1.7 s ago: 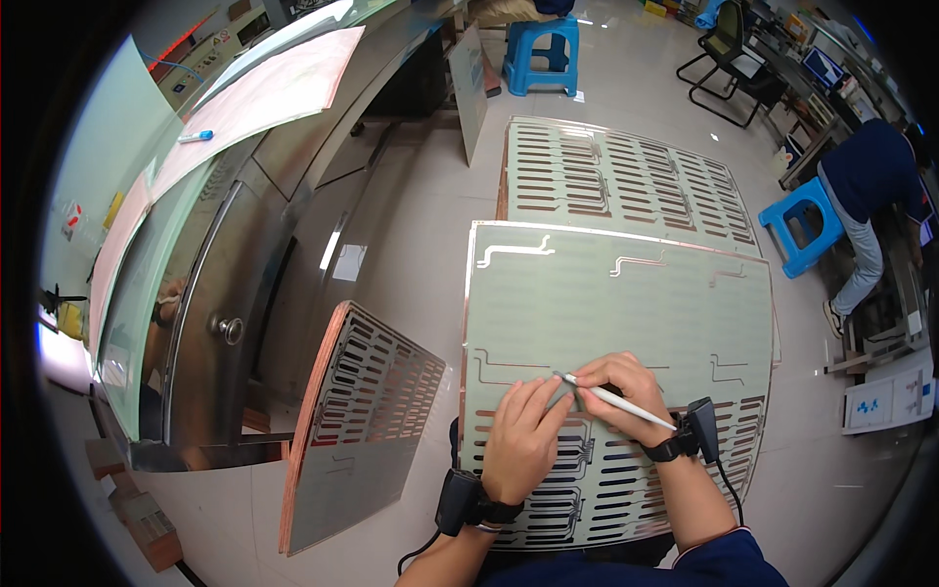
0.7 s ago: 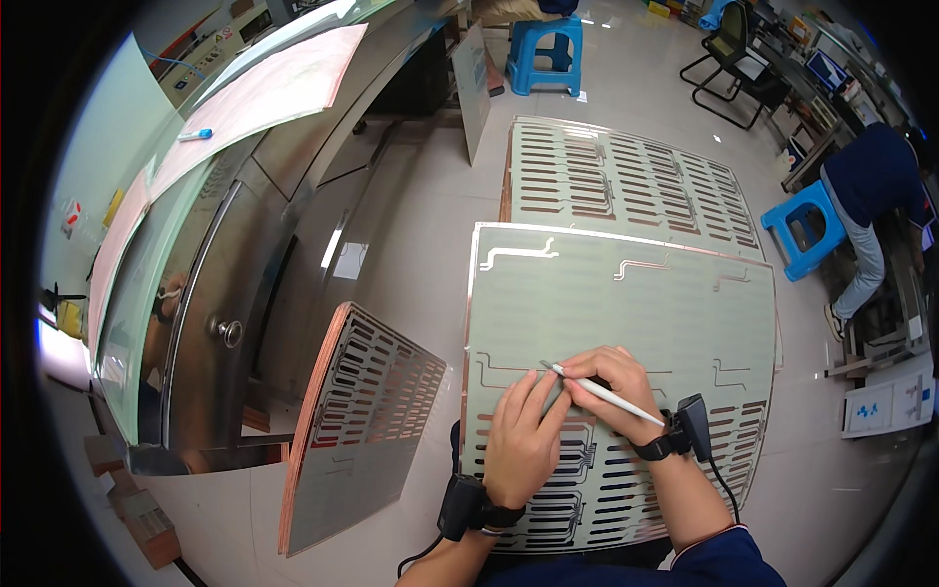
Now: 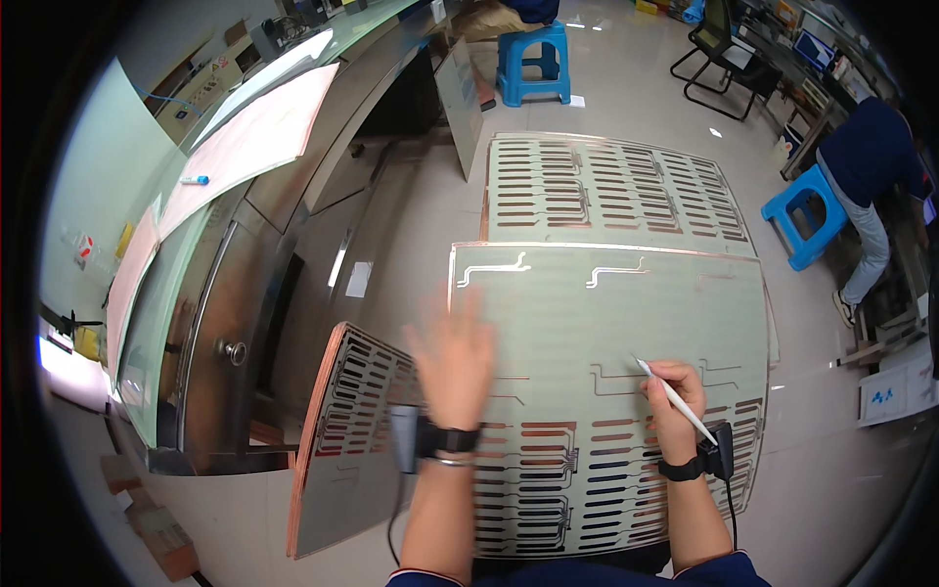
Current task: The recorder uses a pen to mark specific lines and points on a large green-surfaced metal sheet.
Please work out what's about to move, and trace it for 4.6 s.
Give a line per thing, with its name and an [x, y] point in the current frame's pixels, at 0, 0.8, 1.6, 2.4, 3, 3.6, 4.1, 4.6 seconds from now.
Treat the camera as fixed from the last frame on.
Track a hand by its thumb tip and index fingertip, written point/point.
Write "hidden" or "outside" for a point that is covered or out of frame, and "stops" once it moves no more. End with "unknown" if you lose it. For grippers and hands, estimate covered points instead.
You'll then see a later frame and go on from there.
white pen-like tool: [678, 402] [579, 405] [579, 408] [733, 417] [620, 384] [621, 384] [619, 383] [654, 371]
left hand: [485, 329]/[469, 288] [526, 429]/[538, 398] [528, 429]/[536, 397] [553, 350]/[553, 304] [554, 405]/[574, 373] [554, 405]/[574, 373] [553, 403]/[573, 371] [588, 413]/[604, 374]
right hand: [648, 380]/[651, 371] [542, 396]/[543, 384] [542, 396]/[546, 388] [714, 389]/[720, 380] [586, 373]/[585, 355] [586, 371]/[587, 356] [584, 366]/[585, 354] [617, 346]/[621, 336]

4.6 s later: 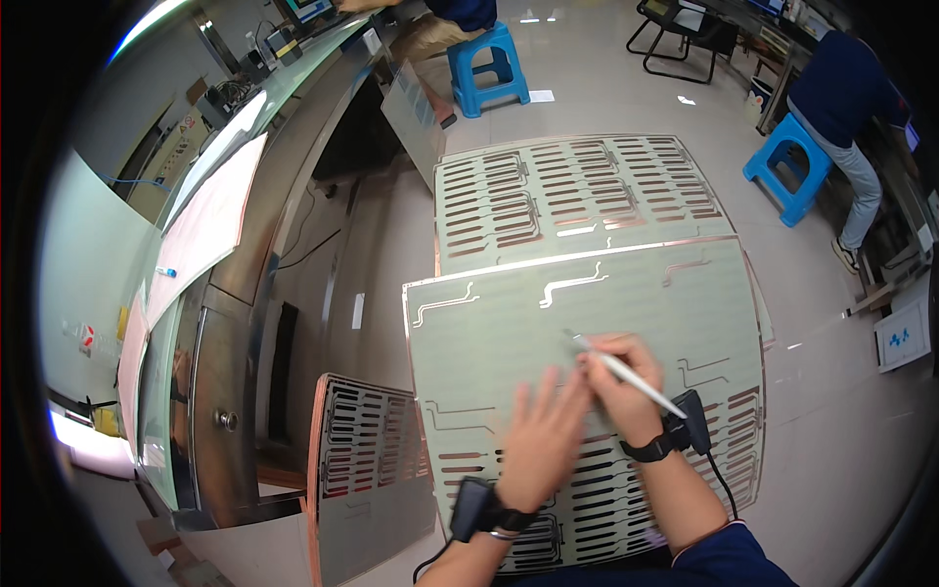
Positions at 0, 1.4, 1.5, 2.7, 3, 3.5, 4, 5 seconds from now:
white pen-like tool: [631, 377] [748, 345] stops
left hand: [574, 425]/[584, 384] [706, 354]/[723, 329] stops
right hand: [588, 357]/[591, 346] [733, 328]/[735, 312] stops

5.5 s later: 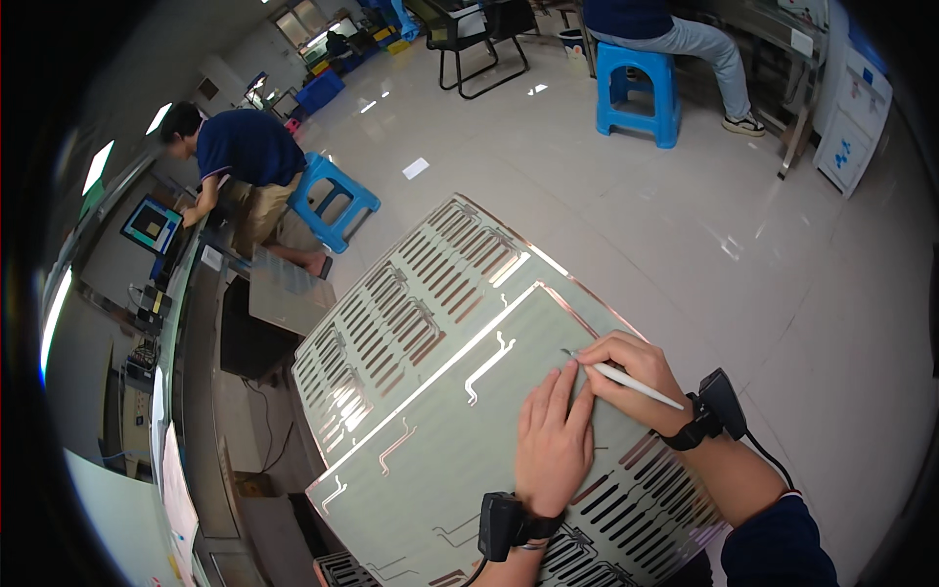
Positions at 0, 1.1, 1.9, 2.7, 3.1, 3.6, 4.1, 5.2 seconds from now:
white pen-like tool: [625, 379] [672, 338] [669, 472] [767, 452] [853, 400] [819, 395] [796, 392] outside
large green sheet with copper traces: [525, 459] [525, 459] [509, 488] [474, 529] [396, 568] [478, 543] [502, 501] [503, 506]
left hand: [583, 414]/[587, 379] [521, 356]/[492, 317] [433, 571]/[409, 549] outside/[383, 586] outside outside/[345, 586] outside/[401, 580] outside
right hand: [595, 370]/[587, 361] [627, 324]/[623, 313] [633, 459]/[628, 448] [723, 427]/[706, 411] [830, 353]/[808, 318] [695, 370]/[655, 328] [765, 377]/[740, 367] outside

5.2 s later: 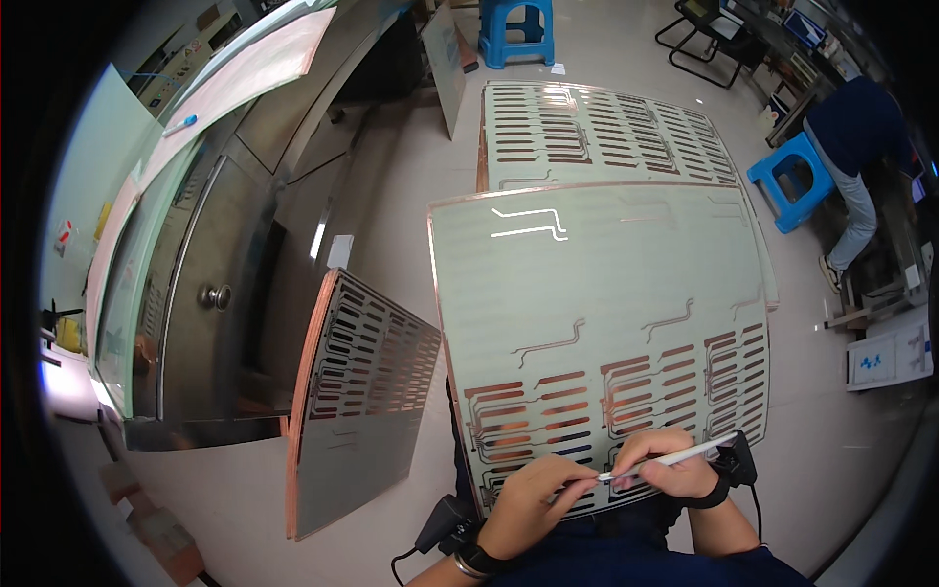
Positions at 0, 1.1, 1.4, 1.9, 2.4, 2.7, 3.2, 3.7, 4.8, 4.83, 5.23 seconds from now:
white pen-like tool: [669, 458] [644, 400] [644, 400] [640, 401] [645, 395] [648, 394] [649, 390] [655, 365] [680, 344] stops
left hand: [589, 487]/[589, 472] [588, 397]/[605, 370] [588, 396]/[603, 368] [589, 391]/[602, 364] [589, 393]/[602, 366] [587, 395]/[602, 367] [592, 392]/[605, 365] [602, 366]/[615, 339] [629, 348]/[647, 323] stops
right hand: [633, 467]/[614, 473] [614, 381]/[616, 359] [613, 381]/[615, 360] [614, 377]/[616, 360] [614, 375]/[614, 357] [616, 373]/[616, 357] [619, 369]/[618, 354] [625, 341]/[628, 323] [654, 321]/[660, 306] stops

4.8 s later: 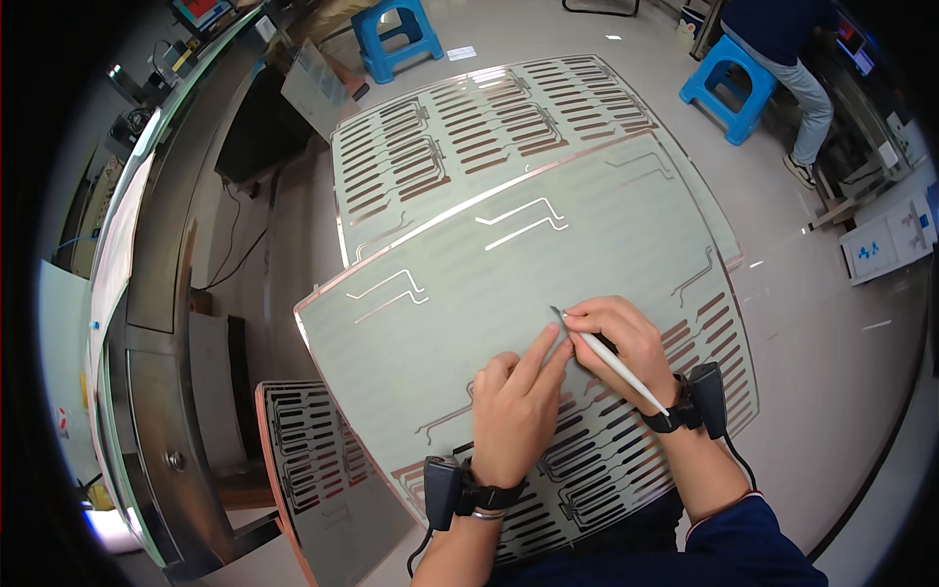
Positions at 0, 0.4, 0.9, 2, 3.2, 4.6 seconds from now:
white pen-like tool: [613, 361] [617, 363] [632, 331] [641, 304] [634, 294] [585, 336]
right hand: [575, 340]/[575, 323] [575, 346]/[574, 327] [576, 327]/[583, 316] [585, 287]/[593, 285] [579, 276]/[587, 275] [522, 334]/[530, 330]

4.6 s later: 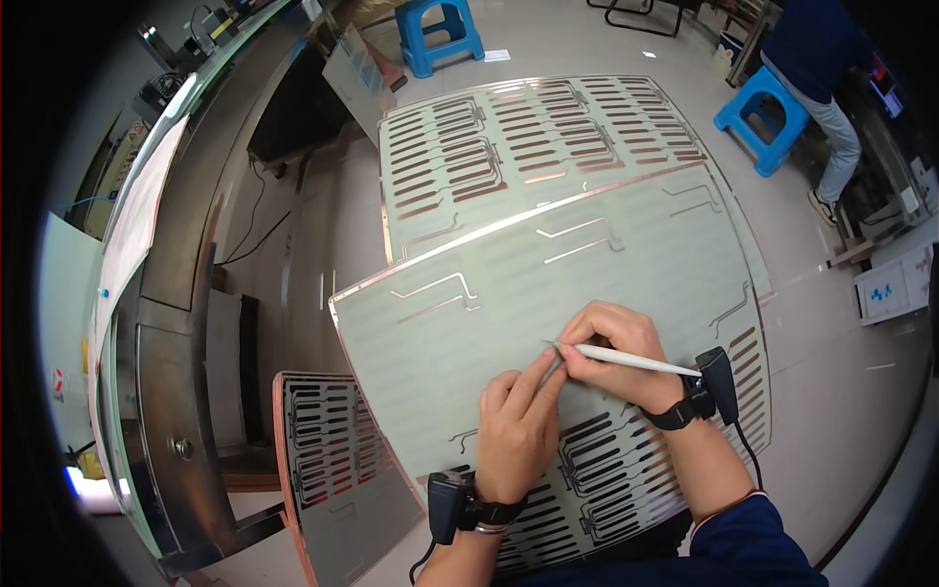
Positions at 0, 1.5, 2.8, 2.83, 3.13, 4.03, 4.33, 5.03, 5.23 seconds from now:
white pen-like tool: [627, 358] [608, 329] [602, 323] [602, 322] [616, 294] [649, 271] [734, 239] [547, 301] [549, 295]
right hand: [565, 350]/[575, 347] [543, 321]/[551, 316] [542, 319]/[550, 314] [543, 318]/[550, 313] [557, 287]/[564, 281] [585, 252]/[591, 253] [687, 205]/[683, 208] [485, 307]/[492, 300] [486, 307]/[493, 302]

